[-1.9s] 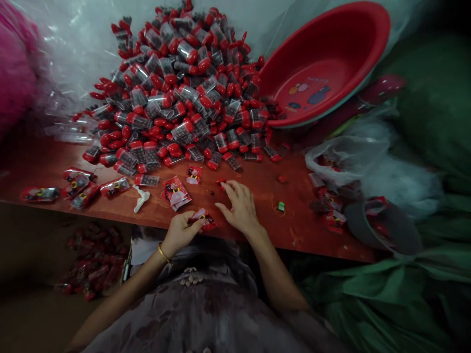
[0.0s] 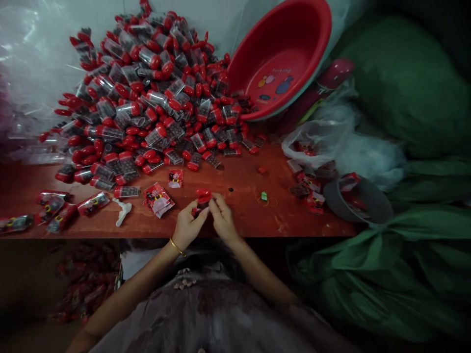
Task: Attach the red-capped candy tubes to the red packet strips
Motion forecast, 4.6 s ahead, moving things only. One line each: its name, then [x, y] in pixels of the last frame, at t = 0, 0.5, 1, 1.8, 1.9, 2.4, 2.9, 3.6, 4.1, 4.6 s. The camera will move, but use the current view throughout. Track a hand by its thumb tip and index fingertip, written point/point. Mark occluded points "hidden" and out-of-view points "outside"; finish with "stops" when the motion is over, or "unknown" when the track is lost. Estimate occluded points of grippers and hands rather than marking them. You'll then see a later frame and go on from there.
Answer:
red-capped candy tube: [202, 199] [193, 201] [204, 206] [211, 207] [211, 207] [211, 205] [211, 204] [232, 200] [232, 200] [226, 204]
red printed packet sleeve: [196, 210] [188, 211] [197, 215] [205, 212] [208, 213] [203, 212] [198, 212] [209, 204] [209, 203] [204, 198]
left hand: [207, 210]/[207, 202] [199, 210]/[199, 205] [204, 215]/[206, 205] [206, 217]/[207, 207] [207, 217]/[208, 208] [200, 217]/[203, 215] [203, 212]/[205, 204] [214, 200]/[215, 198] [214, 206]/[208, 209] [203, 195]/[199, 202]
right hand: [213, 200]/[205, 193] [233, 209]/[233, 204] [205, 209]/[205, 206] [226, 213]/[218, 201] [235, 199]/[224, 188] [195, 194]/[193, 194] [208, 203]/[208, 197] [217, 206]/[214, 217] [218, 204]/[215, 215] [230, 206]/[225, 193]

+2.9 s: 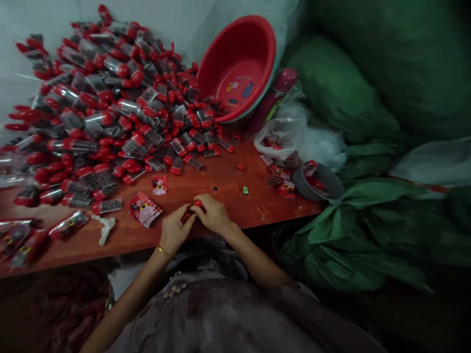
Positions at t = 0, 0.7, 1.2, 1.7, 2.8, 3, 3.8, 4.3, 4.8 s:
red-capped candy tube: [197, 205] [217, 199] [217, 199] [211, 203] [210, 213] [207, 216] [203, 214] [186, 207] [195, 209]
red printed packet sleeve: [186, 215] [195, 205] [195, 204] [190, 200] [189, 204] [190, 206] [183, 205] [182, 205] [194, 209]
left hand: [191, 214]/[191, 206] [200, 201]/[201, 199] [200, 206]/[195, 210] [188, 197]/[185, 205] [187, 203]/[186, 203] [187, 204]/[186, 201] [198, 204]/[197, 204] [198, 206]/[190, 198] [203, 212]/[196, 192]
right hand: [194, 205]/[193, 199] [203, 206]/[202, 217] [203, 204]/[202, 215] [215, 204]/[209, 192] [204, 218]/[206, 215] [202, 221]/[203, 220] [196, 219]/[197, 216] [206, 209]/[201, 203] [204, 203]/[200, 204]

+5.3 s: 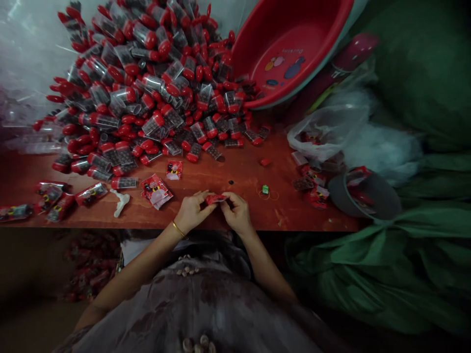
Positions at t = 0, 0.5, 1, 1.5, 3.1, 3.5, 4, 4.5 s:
red-capped candy tube: [216, 199] [217, 205] [212, 202] [161, 234] hidden hidden hidden hidden
red printed packet sleeve: [215, 199] [217, 205] [212, 202] [162, 234] hidden hidden hidden hidden
thick stack of red packets: [157, 191] [157, 191] [157, 191] [157, 191] [178, 191] [238, 194] [256, 196] [259, 194]
left hand: [214, 205]/[217, 197] [214, 209]/[215, 199] [211, 212]/[209, 193] [163, 238]/[169, 229] unknown
right hand: [221, 199]/[219, 202] [219, 204]/[216, 203] [208, 207]/[208, 201] [197, 202]/[193, 196] [176, 199]/[182, 191] [246, 199]/[248, 194] [272, 191]/[270, 193] [265, 195]/[261, 194]

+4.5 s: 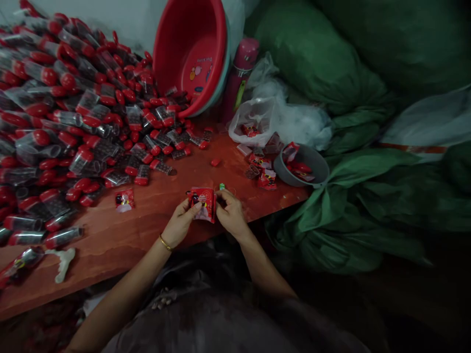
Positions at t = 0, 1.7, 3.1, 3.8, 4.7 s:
thick stack of red packets: [202, 204] [213, 182] [231, 165] [228, 174] [228, 174]
thin stack of red packets: hidden hidden hidden [101, 261] [106, 238]
left hand: [204, 204]/[206, 199] [213, 184]/[209, 189] [190, 201]/[188, 190] [102, 249]/[111, 256] [101, 230]/[108, 238]
right hand: [214, 200]/[211, 200] [217, 182]/[218, 187] [224, 169]/[229, 161] [105, 255]/[109, 253] [140, 223]/[142, 214]

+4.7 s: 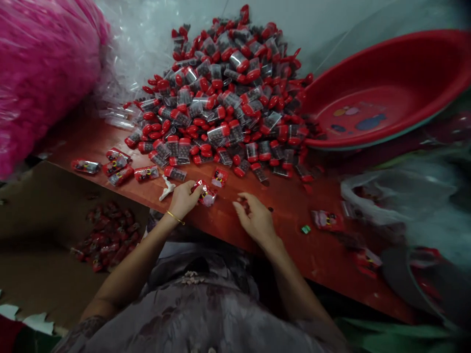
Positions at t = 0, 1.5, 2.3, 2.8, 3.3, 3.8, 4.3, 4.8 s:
thin stack of red packets: [205, 194] [211, 184] [215, 181] [217, 180] [214, 185] [206, 185] stops
red printed packet sleeve: hidden hidden [225, 176] [238, 175] [237, 174] [229, 173] [229, 178] [244, 202]
red-capped candy tube: [260, 174] [260, 174] [260, 174] [260, 174] [260, 174] [260, 174] [261, 176] [256, 226]
left hand: [203, 185]/[201, 194] [212, 175]/[209, 187] [224, 180]/[220, 187] [217, 172]/[208, 154] [213, 163]/[212, 164] [236, 174]/[232, 176] [231, 174]/[226, 181] [247, 193]/[241, 196]
right hand: [235, 203]/[236, 196] [230, 184]/[221, 182] [231, 182]/[227, 194] [244, 175]/[237, 185] [243, 177]/[236, 188] [238, 178]/[229, 184] [263, 182]/[260, 182] [256, 218]/[252, 226]

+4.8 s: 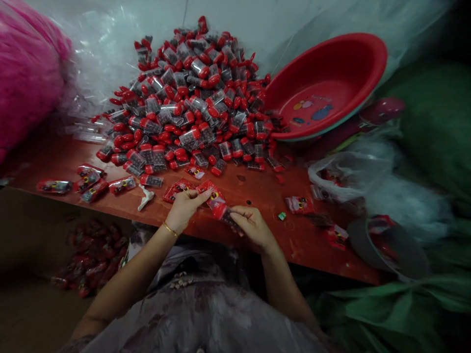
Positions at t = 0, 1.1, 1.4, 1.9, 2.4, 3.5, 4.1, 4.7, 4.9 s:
red printed packet sleeve: [214, 200] [208, 191] [207, 192] [210, 186] [210, 190] [205, 187] [199, 186] [202, 190] [203, 182]
red-capped candy tube: [231, 221] [218, 207] [220, 212] [219, 205] [219, 205] [222, 202] [216, 200] [214, 215] [214, 200]
left hand: [214, 191]/[213, 195] [215, 196]/[209, 199] [214, 198]/[208, 206] [208, 190]/[208, 199] [207, 184]/[202, 191] [213, 192]/[207, 195] [212, 195]/[207, 195] [221, 196]/[221, 200] [211, 190]/[215, 193]
right hand: [228, 214]/[227, 222] [219, 204]/[213, 210] [223, 203]/[218, 213] [222, 205]/[218, 214] [223, 207]/[214, 205] [221, 207]/[220, 191] [219, 202]/[216, 193] [215, 203]/[211, 208] [217, 202]/[214, 203]

